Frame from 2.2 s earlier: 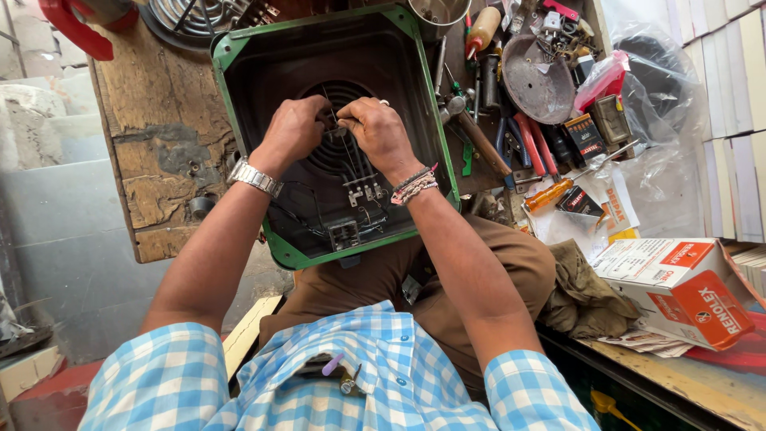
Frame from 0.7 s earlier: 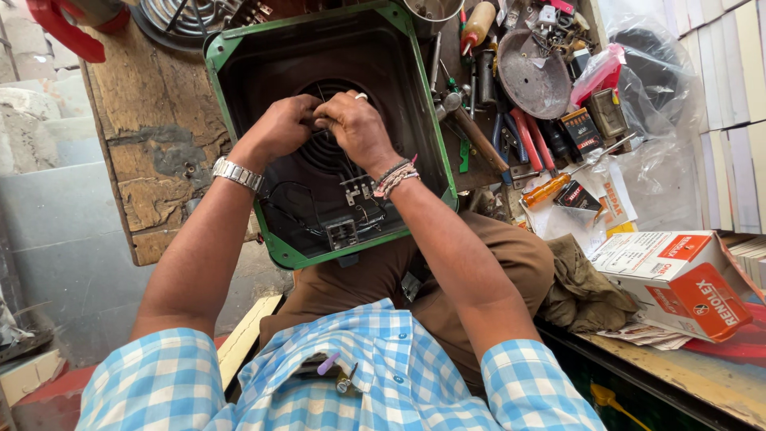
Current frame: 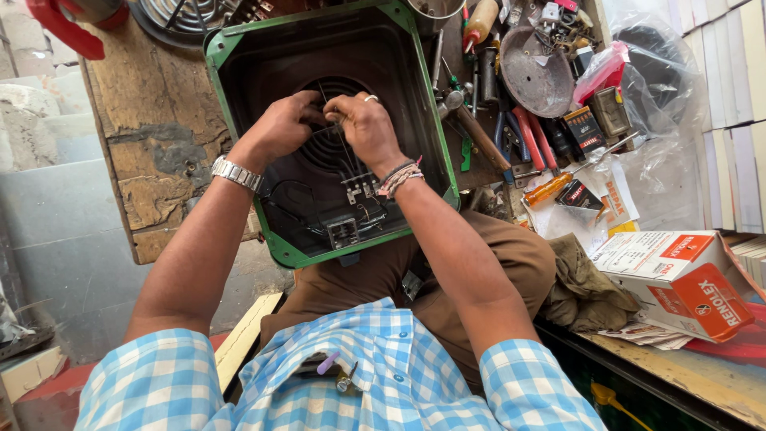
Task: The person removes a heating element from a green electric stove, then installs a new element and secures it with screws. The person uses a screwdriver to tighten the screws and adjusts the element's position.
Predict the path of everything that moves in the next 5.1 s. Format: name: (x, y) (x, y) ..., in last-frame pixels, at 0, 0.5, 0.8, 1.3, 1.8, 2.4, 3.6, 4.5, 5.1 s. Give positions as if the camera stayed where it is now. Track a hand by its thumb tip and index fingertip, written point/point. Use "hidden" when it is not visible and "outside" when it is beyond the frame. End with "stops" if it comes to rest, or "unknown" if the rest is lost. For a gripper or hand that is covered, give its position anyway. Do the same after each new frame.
left hand: (302, 132)/(314, 94) (304, 134)/(316, 95) (305, 135)/(320, 96) (302, 134)/(317, 93) (306, 132)/(317, 90) (337, 131)/(330, 108) (336, 122)/(326, 118) stops
right hand: (334, 119)/(323, 113) (340, 119)/(325, 112) (340, 119)/(329, 116) (338, 122)/(327, 120) (330, 122)/(323, 123) (411, 130)/(411, 105) (422, 131)/(425, 116) (419, 135)/(423, 122) (415, 137)/(419, 124)

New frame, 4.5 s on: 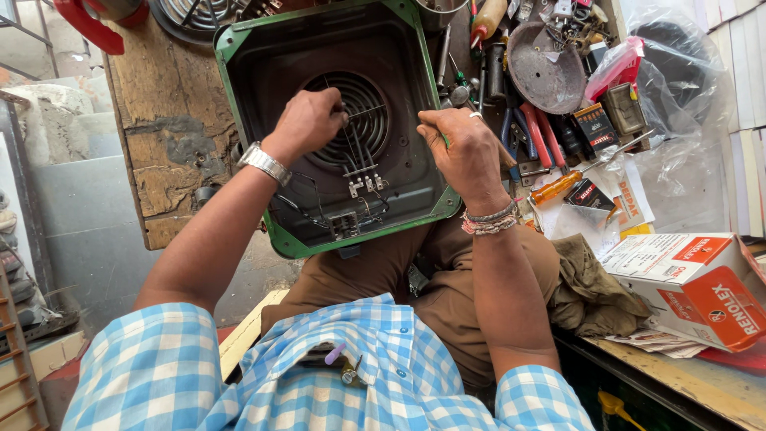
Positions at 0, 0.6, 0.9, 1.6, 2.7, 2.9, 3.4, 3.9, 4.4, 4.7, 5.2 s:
left hand: (344, 116)/(335, 110) (339, 117)/(335, 113) (340, 115)/(336, 110) (344, 113)/(343, 106) (335, 118)/(338, 112) (330, 123)/(333, 117) (331, 118)/(338, 113) (329, 109)/(327, 103) (318, 89)/(314, 89) (356, 113)/(359, 115) (366, 116)/(370, 116)
right hand: (420, 129)/(423, 115) (416, 131)/(420, 118) (412, 136)/(416, 122) (404, 144)/(407, 131) (404, 148)/(408, 134) (403, 148)/(407, 135) (403, 149)/(408, 135) (406, 148)/(409, 135) (404, 149)/(408, 136) (397, 141)/(400, 114) (399, 137)/(401, 122)

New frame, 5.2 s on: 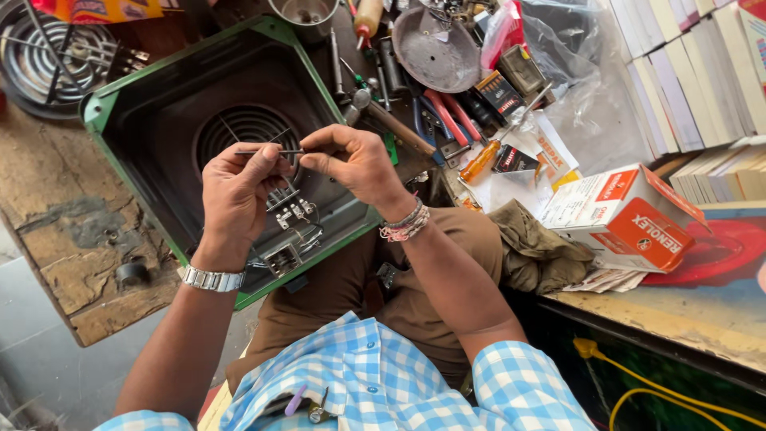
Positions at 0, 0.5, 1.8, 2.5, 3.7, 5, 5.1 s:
long thin metal screw: (273, 152) (289, 147) (434, 60) (364, 113) (333, 171) (295, 122) (298, 135)
left hand: (265, 149)/(271, 148) (275, 144)/(278, 145) (385, 140)/(383, 142) (356, 112)/(361, 112) (325, 169)/(328, 167) (265, 122)/(270, 124) (266, 126)/(271, 128)
right hand: (307, 160)/(305, 144) (305, 161)/(304, 141) (443, 79)/(443, 75) (375, 115)/(372, 113) outside (350, 117)/(349, 114) (348, 116)/(348, 110)

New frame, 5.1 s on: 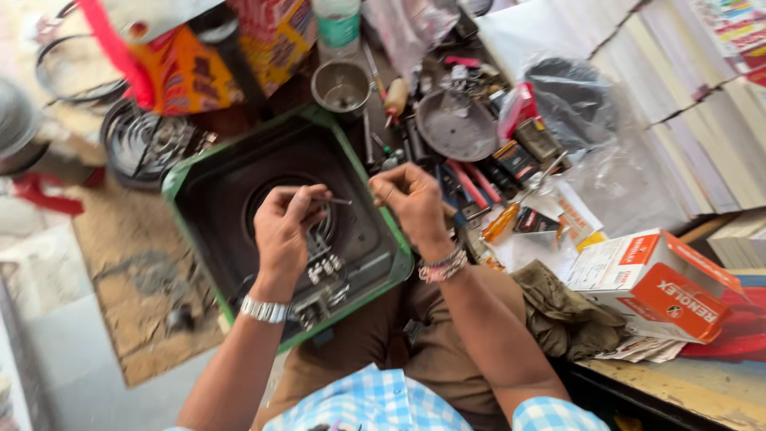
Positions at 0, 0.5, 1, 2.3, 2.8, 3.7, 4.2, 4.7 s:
long thin metal screw: (332, 200) (358, 205) (356, 207) (318, 205) (279, 207) (290, 212) stops
small metal nut: hidden (363, 196) (359, 202) (329, 210) hidden hidden hidden hidden
left hand: (305, 192)/(309, 194) (364, 220)/(358, 206) (365, 221)/(357, 205) (319, 206)/(314, 196) (278, 198)/(274, 193) (290, 213)/(288, 210) (284, 204)/(278, 205) (284, 204)/(282, 202)
right hand: (375, 184)/(376, 178) (374, 194)/(366, 181) (369, 205)/(358, 194) (336, 219)/(330, 206) (351, 213)/(346, 183) (351, 212)/(348, 197) stops

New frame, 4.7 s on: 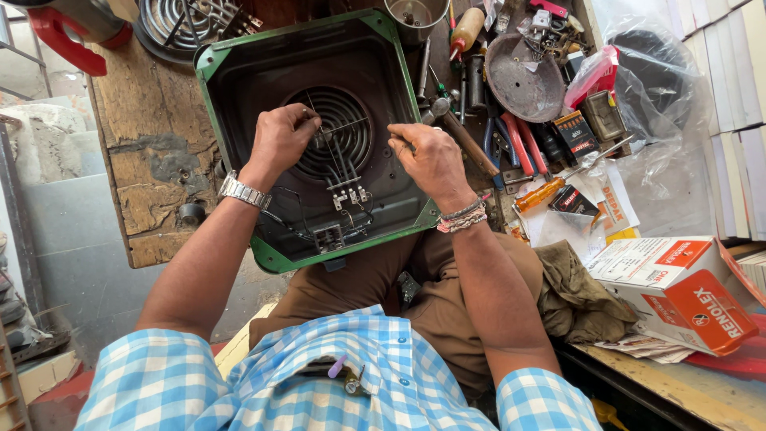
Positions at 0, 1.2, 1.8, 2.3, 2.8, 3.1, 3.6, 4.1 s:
left hand: (319, 120)/(317, 118) (327, 120)/(322, 117) (328, 122)/(323, 116) (329, 122)/(325, 117) (321, 129)/(322, 114) (304, 130)/(319, 113) (323, 131)/(325, 120) (323, 129)/(324, 119)
right hand: (391, 141)/(393, 127) (390, 155)/(387, 153) (342, 124)/(343, 112) (332, 115)/(329, 101) (324, 115)/(327, 111) (324, 117)/(327, 111) (323, 116)/(327, 111) (390, 173)/(391, 168)

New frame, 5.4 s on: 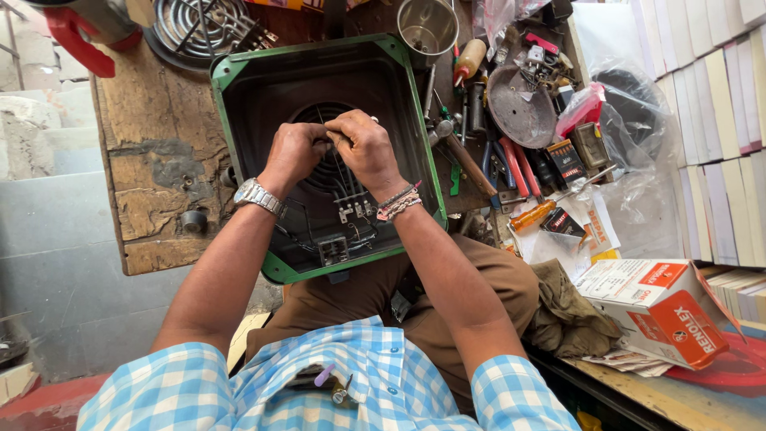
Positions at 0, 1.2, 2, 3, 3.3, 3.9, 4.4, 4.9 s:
left hand: (328, 145)/(332, 133) (325, 145)/(330, 132) (324, 143)/(327, 139) (329, 145)/(330, 137) (330, 145)/(331, 135) (329, 144)/(330, 134) (326, 145)/(330, 135) (323, 118)/(326, 121)
right hand: (331, 134)/(329, 124) (327, 135)/(327, 126) (317, 139)/(340, 124) (357, 124)/(365, 94) (354, 126)/(364, 97) (348, 130)/(367, 93) (333, 141)/(346, 116) (339, 138)/(328, 132)

